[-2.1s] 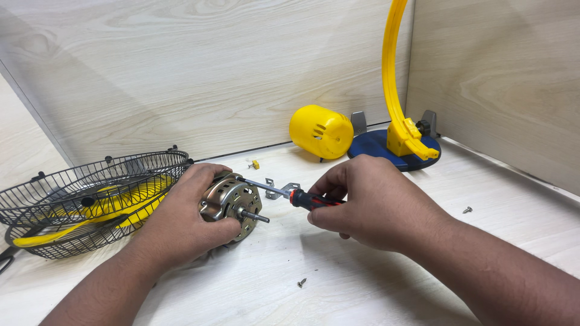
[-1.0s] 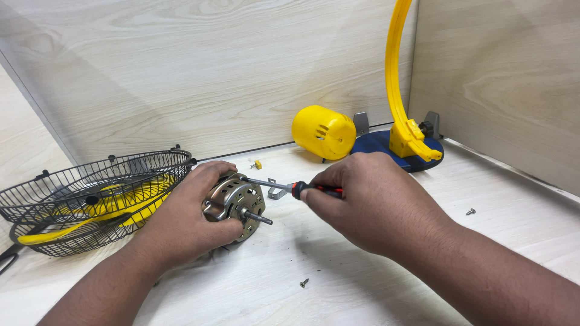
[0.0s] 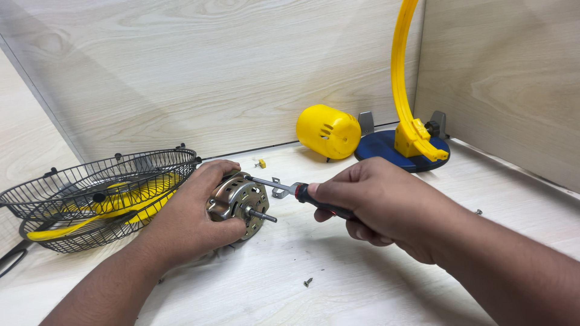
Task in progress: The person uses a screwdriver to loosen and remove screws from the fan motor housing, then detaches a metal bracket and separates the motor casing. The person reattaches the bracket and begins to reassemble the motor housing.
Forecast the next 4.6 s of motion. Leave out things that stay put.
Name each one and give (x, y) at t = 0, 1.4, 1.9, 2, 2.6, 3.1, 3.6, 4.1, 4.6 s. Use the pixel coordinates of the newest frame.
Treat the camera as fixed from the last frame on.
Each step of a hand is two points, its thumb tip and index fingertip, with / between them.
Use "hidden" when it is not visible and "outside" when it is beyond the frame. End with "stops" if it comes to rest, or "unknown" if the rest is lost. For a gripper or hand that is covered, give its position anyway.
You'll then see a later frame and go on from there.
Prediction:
metal fan motor: (238, 206) (237, 206) (238, 197) (240, 197) (230, 192) (249, 189) (256, 191) (261, 192) (279, 219)
red and black screwdriver: (303, 192) (308, 195) (321, 170) (320, 172) (317, 174) (311, 160) (312, 157) (318, 165) (324, 153)
left hand: (243, 228)/(236, 167) (251, 229)/(236, 178) (260, 210)/(217, 169) (264, 209)/(215, 174) (240, 193)/(209, 179) (241, 185)/(256, 171) (252, 192)/(261, 167) (265, 196)/(263, 167) (288, 243)/(274, 175)
right hand: (308, 188)/(319, 219) (313, 183)/(323, 220) (325, 167)/(328, 189) (320, 165)/(328, 191) (320, 179)/(331, 191) (288, 177)/(304, 196) (286, 182)/(306, 193) (295, 188)/(309, 202) (299, 185)/(311, 175)

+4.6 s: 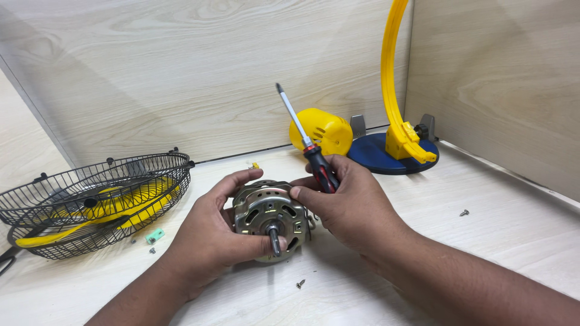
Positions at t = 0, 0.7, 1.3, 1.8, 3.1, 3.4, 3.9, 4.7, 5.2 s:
metal fan motor: (270, 220) (248, 217) (231, 208) (231, 209) (231, 209) (231, 209) (237, 198) (249, 197) (237, 190)
red and black screwdriver: (314, 154) (301, 170) (303, 189) (299, 191) (326, 201) (329, 201) (297, 198) stops
left hand: (278, 245)/(265, 177) (264, 249)/(248, 192) (258, 234)/(222, 183) (256, 234)/(224, 178) (250, 245)/(206, 166) (247, 245)/(212, 189) (244, 237)/(220, 147) (234, 230)/(251, 173) (248, 205)/(232, 165)
right hand: (289, 186)/(301, 176) (302, 184)/(310, 176) (315, 207)/(313, 185) (304, 206)/(308, 188) (332, 217)/(334, 197) (336, 218)/(336, 196) (321, 204)/(326, 176) (287, 201)/(300, 192) (288, 192)/(303, 194)

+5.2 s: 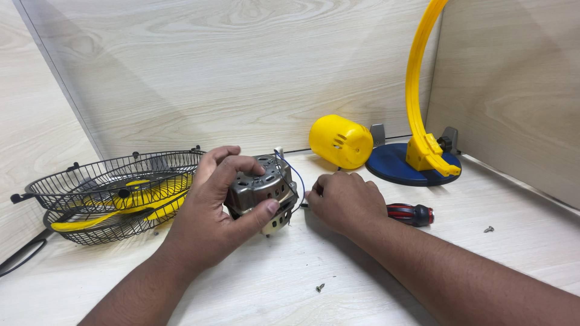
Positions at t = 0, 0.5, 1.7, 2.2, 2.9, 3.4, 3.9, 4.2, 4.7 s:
bent metal bracket: hidden (337, 127) (249, 146) (252, 145) (259, 151) (254, 153) (260, 150) stops
left hand: (273, 208)/(260, 168) (270, 202)/(249, 159) (260, 193)/(248, 163) (264, 198)/(246, 161) (269, 203)/(234, 160) (272, 203)/(236, 161) (273, 206)/(246, 163) (276, 205)/(244, 162) (275, 205)/(252, 170)
right hand: (308, 198)/(322, 201) (331, 127)/(335, 136) (269, 164)/(268, 146) (282, 158)/(282, 157) (285, 162)/(288, 165) (290, 170)/(292, 168) (289, 165)/(293, 164) (292, 166)/(295, 165) (294, 163)/(294, 161)

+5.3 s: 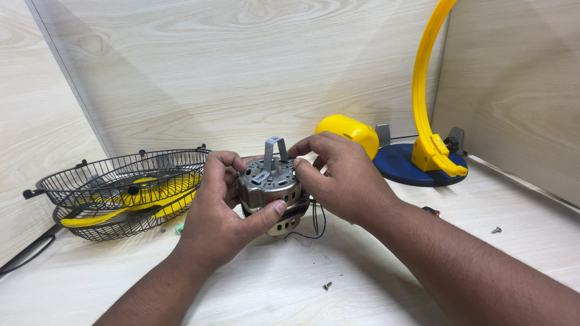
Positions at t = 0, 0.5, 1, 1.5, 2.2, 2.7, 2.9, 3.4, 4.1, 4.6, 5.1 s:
left hand: (279, 206)/(245, 166) (298, 216)/(257, 160) (295, 207)/(245, 153) (295, 211)/(247, 162) (279, 205)/(249, 162) (290, 209)/(244, 164) (297, 215)/(240, 158) (297, 212)/(242, 165) (294, 205)/(250, 170) (295, 211)/(254, 170) (294, 210)/(253, 168)
right hand: (298, 165)/(294, 158) (286, 165)/(304, 172) (286, 171)/(303, 175) (291, 175)/(285, 159) (290, 173)/(284, 163) (289, 169)/(289, 165) (289, 170)/(286, 164) (288, 169)/(287, 163) (308, 162)/(301, 156) (306, 169)/(300, 168) (307, 171)/(301, 170)

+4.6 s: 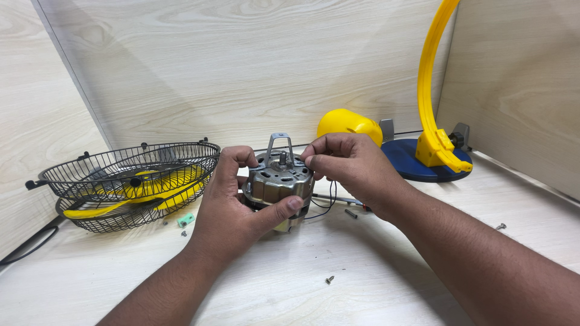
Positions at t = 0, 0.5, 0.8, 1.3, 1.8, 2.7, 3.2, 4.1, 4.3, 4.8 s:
bent metal bracket: (279, 145) (281, 145) (280, 144) (279, 145) (269, 145) (275, 143) (279, 143) (301, 168) (299, 167) (302, 181)
left hand: (297, 203)/(257, 163) (296, 202)/(255, 160) (295, 201)/(253, 160) (291, 201)/(250, 159) (279, 201)/(244, 159) (284, 208)/(252, 162) (281, 200)/(264, 170) (280, 206)/(274, 177) (270, 193)/(257, 167) (277, 183)/(261, 162)
right hand: (309, 162)/(302, 161) (310, 164)/(304, 162) (309, 163)/(305, 163) (308, 163)/(303, 164) (302, 165)/(296, 161) (300, 153)/(299, 157) (306, 157)/(298, 152) (307, 167)/(293, 152) (299, 160)/(285, 153) (309, 159)/(307, 153)

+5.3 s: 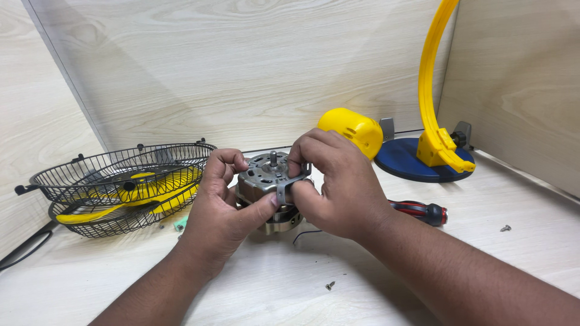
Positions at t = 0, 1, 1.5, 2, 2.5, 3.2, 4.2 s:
bent metal bracket: (290, 182) (268, 136) (259, 139) (263, 144) stops
left hand: (275, 201)/(246, 168) (274, 192)/(233, 152) (274, 195)/(241, 162) (271, 193)/(238, 164) stops
right hand: (303, 184)/(303, 172) (292, 160)/(285, 146) (290, 166)/(279, 154) (300, 171)/(289, 158) (303, 167)/(292, 160) (299, 167)/(298, 163) (301, 170)/(298, 162)

